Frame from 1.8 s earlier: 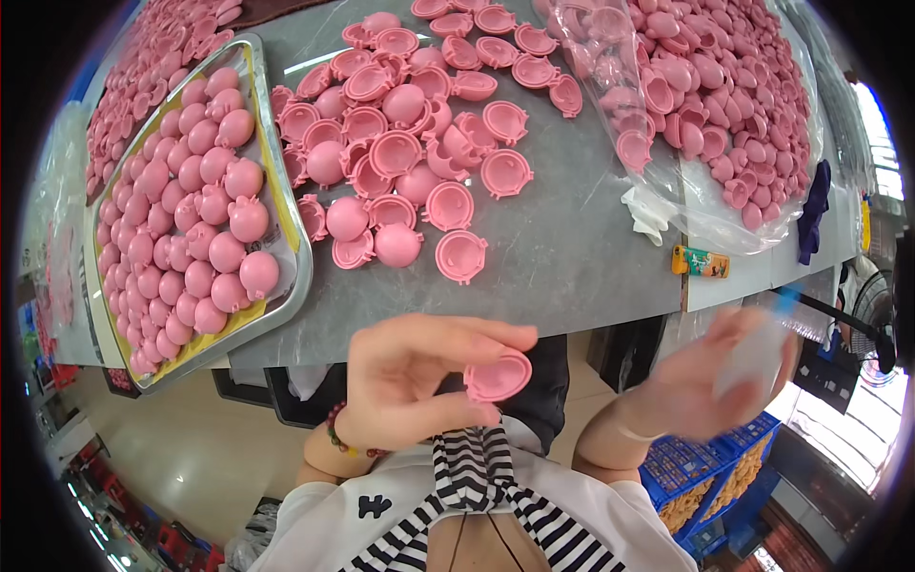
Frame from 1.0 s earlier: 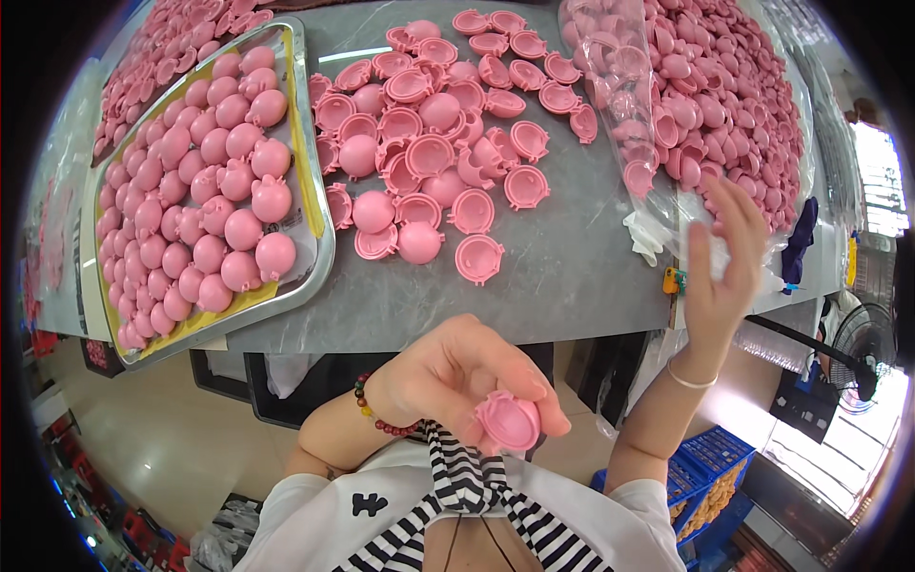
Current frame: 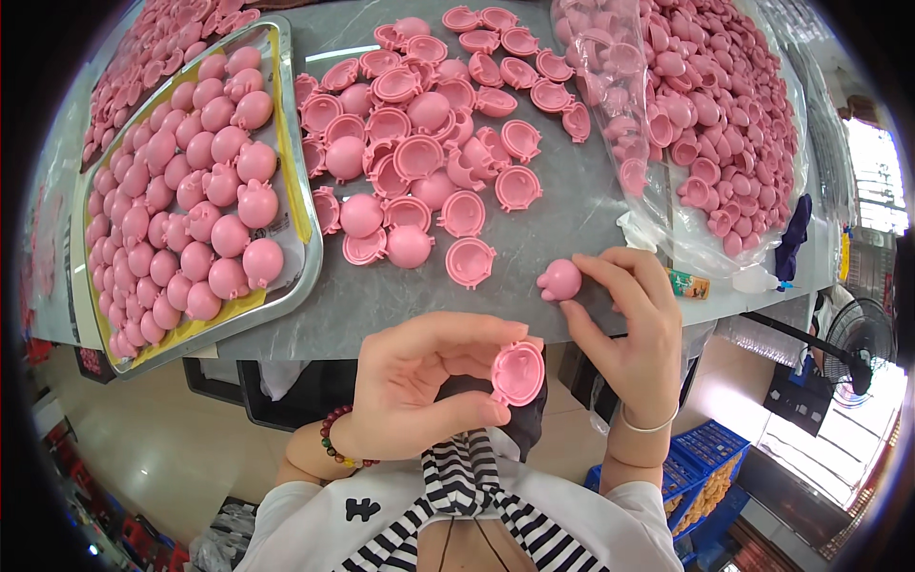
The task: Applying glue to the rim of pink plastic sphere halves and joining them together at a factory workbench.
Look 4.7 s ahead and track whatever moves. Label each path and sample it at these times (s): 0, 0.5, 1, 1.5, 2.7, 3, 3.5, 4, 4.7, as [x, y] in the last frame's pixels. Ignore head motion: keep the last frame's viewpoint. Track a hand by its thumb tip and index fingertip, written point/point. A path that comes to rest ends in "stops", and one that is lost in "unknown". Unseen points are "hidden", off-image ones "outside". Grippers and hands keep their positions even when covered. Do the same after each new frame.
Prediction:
pink plastic sphere half: [518, 373] [525, 365] [522, 359] [519, 372] [505, 391] [508, 379] [491, 367] hidden hidden
pink plastic sphere half with bumps: [560, 280] [553, 378] [524, 372] [520, 379] [505, 397] [508, 385] [491, 372] hidden hidden
crumpled white tissue: [638, 230] [638, 230] [638, 230] [638, 230] [635, 227] [603, 339] [526, 391] [646, 211] [619, 254]
pink plastic sphere half: [360, 214] [360, 214] [360, 214] [360, 214] [360, 214] [360, 214] [360, 214] [360, 214] [441, 416]
left hand: [507, 433]/[506, 332] [513, 397]/[520, 335] [531, 403]/[538, 327] [527, 411]/[535, 351] [513, 448]/[517, 356] [510, 435]/[525, 351] [497, 414]/[493, 328] [183, 227]/[155, 194] [477, 458]/[414, 416]
right hand: [586, 305]/[591, 262] [549, 380]/[573, 345] [534, 375]/[549, 358] [528, 384]/[540, 378] [626, 261]/[632, 244] [596, 338]/[611, 333] [519, 386]/[533, 372] [669, 258]/[664, 211] [749, 272]/[760, 276]

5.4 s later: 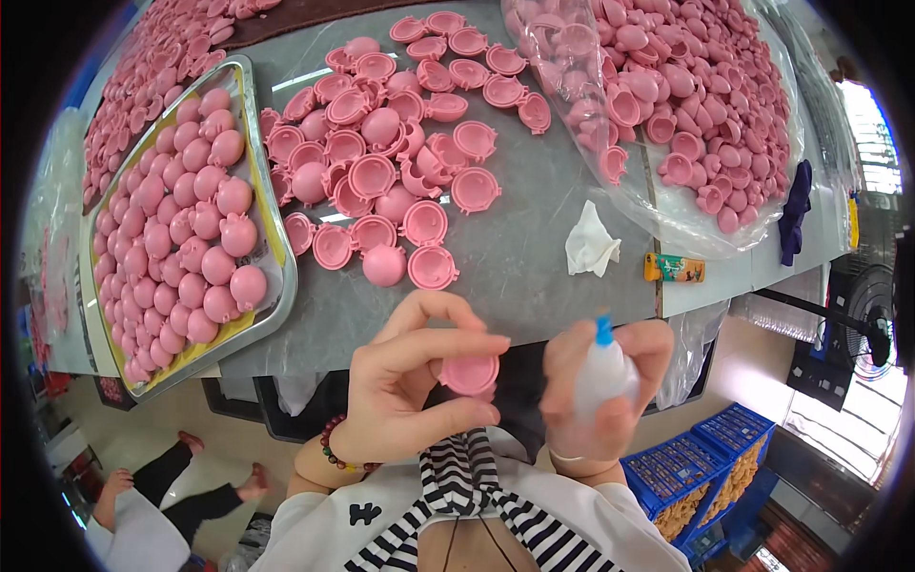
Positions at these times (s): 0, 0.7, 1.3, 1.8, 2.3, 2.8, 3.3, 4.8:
clear glue bottle with blue tip: [605, 382] [615, 433] [616, 424] [618, 419] [752, 295] [753, 259] stops
pink plastic sphere half: [469, 370] [486, 358] [490, 364] [481, 366] [477, 375] [510, 407] [497, 390] [493, 400]
pink plastic sphere half with bumps: hidden hidden hidden hidden hidden hidden [718, 198] [493, 408]
left hand: [488, 408]/[501, 333] [492, 402]/[464, 329] [488, 401]/[458, 335] [486, 401]/[469, 346] [455, 400]/[475, 354] [478, 392]/[521, 368] [454, 408]/[486, 330] [505, 443]/[505, 374]
right hand: [616, 407]/[612, 326] [606, 517]/[595, 386] [606, 515]/[597, 374] [631, 519]/[596, 369] [767, 298]/[781, 285] [763, 254]/[790, 253] [715, 196]/[742, 171] [508, 398]/[514, 395]

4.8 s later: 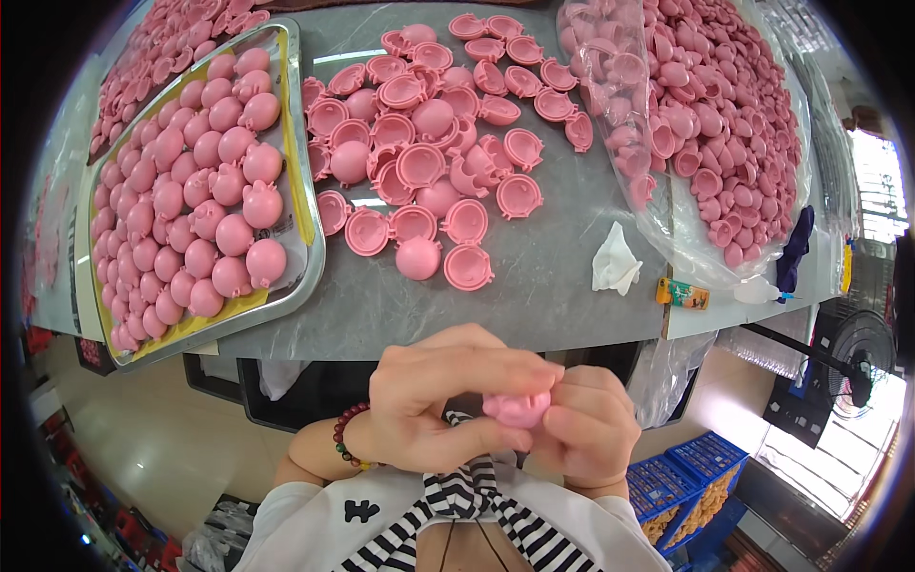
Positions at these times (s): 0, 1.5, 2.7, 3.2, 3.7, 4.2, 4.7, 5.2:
clear glue bottle with blue tip: [758, 292] [721, 350] [645, 457] [660, 446] [665, 436] [740, 376] [763, 289] [763, 289]
pink plastic sphere half: [367, 232] [381, 235] [533, 375] [533, 376] [525, 375] [528, 370] [530, 377] [535, 366]
left hand: [526, 446]/[535, 377] [376, 262]/[359, 251] [498, 406]/[522, 339] [502, 410]/[525, 342] [499, 408]/[514, 349] [489, 401]/[515, 318] [500, 411]/[511, 350] [513, 404]/[528, 323]
right hand: [528, 401]/[542, 398] [717, 366]/[721, 313] [623, 549]/[621, 413] [639, 537]/[641, 397] [653, 526]/[644, 387] [746, 402]/[768, 357] [762, 282]/[792, 289] [711, 252]/[729, 228]

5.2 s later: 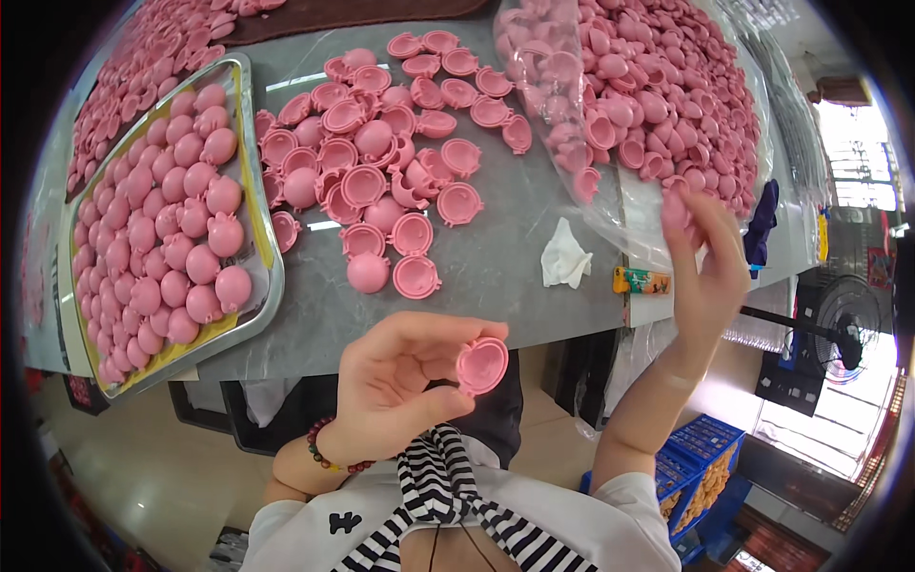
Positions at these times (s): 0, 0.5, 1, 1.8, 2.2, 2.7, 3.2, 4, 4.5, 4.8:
crumpled white tissue: [565, 257] [565, 257] [565, 257] [565, 257] [565, 257] [558, 241] [480, 420] [491, 443] [544, 208] [544, 208]
pink plastic sphere half: [482, 366] [495, 378] [500, 362] [445, 395] [419, 371] [458, 392] [462, 399] [462, 401] [392, 386] hidden
pink plastic sphere half with bumps: [676, 207] [514, 380] [503, 369] [446, 399] [419, 376] [458, 396] [462, 404] [462, 405] [392, 389] hidden
left hand: [469, 405]/[473, 326] [487, 399]/[489, 349] [491, 415]/[500, 331] [418, 467]/[474, 371] [393, 407]/[452, 315] [462, 463]/[478, 361] [464, 463]/[471, 368] [471, 459]/[480, 374] [426, 456]/[423, 402] [160, 261]/[156, 236]
right hand: [664, 237]/[680, 211] [506, 398]/[520, 355] [500, 387]/[518, 353] [560, 394]/[569, 393] [735, 272]/[762, 280] [559, 278]/[558, 255] [476, 421]/[477, 418] [498, 462]/[508, 436] [583, 262]/[597, 226] [660, 304]/[675, 280]

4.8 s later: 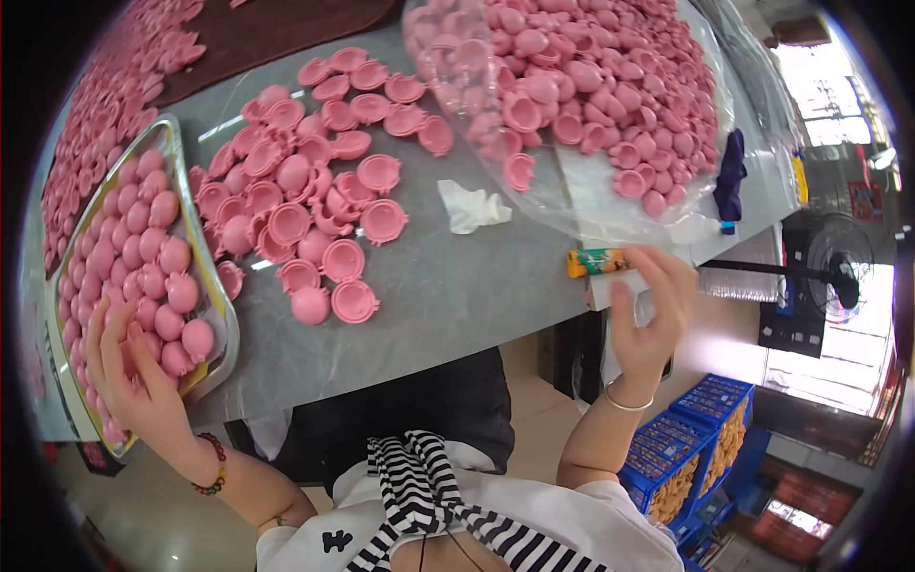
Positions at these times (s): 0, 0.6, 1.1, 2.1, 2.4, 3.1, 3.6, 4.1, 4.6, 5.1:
clear glue bottle with blue tip: [696, 230] [685, 291] [543, 339] stops
orange and green lighter: [599, 262] [700, 318] [593, 364] [571, 349] [572, 349] [574, 345] [574, 345] [659, 360] [593, 276] [589, 266]
left hand: [132, 330]/[124, 308] [543, 427]/[555, 361] [542, 349]/[543, 332] [540, 347]/[536, 333] [541, 348]/[536, 332] [541, 349]/[537, 335] [540, 349]/[534, 333] [540, 345]/[531, 335] [538, 347]/[525, 344] [547, 344]/[538, 334]
right hand: [621, 280]/[631, 252] [666, 290]/[678, 281] [605, 351]/[581, 349] [582, 338]/[563, 345] [583, 339]/[565, 348] [582, 337]/[566, 351] [582, 339]/[568, 353] [680, 354]/[653, 347] [585, 291]/[598, 262] [658, 344]/[656, 340]

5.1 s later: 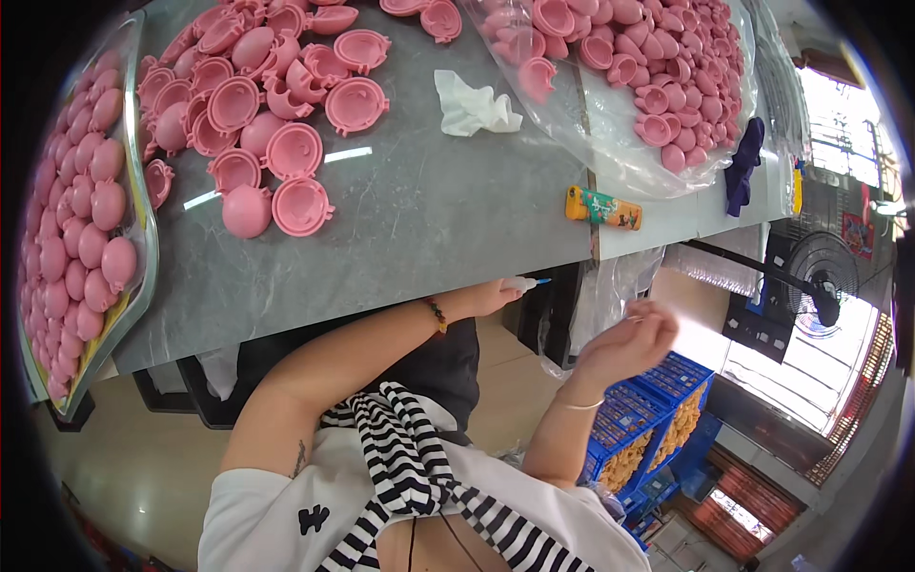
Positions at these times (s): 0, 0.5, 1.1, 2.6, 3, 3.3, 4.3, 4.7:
clear glue bottle with blue tip: [516, 286] [522, 293] hidden [583, 278] [599, 387] [565, 409] [567, 389] [559, 392]
pink plastic sphere half: [246, 210] [246, 210] hidden [341, 275] [382, 317] [387, 318] [383, 326] [378, 330]
left hand: [526, 293]/[517, 281] [516, 304]/[525, 265] [307, 224]/[282, 195] [299, 346]/[290, 231] [356, 368]/[345, 272] [363, 372]/[348, 278] [364, 378]/[342, 288] [365, 379]/[347, 297]
right hand: [655, 314]/[653, 308] [540, 287]/[516, 271] [635, 264]/[632, 253] [595, 329]/[613, 219] [616, 490]/[564, 305] [607, 517]/[513, 352] [610, 495]/[519, 329] [598, 493]/[515, 319]

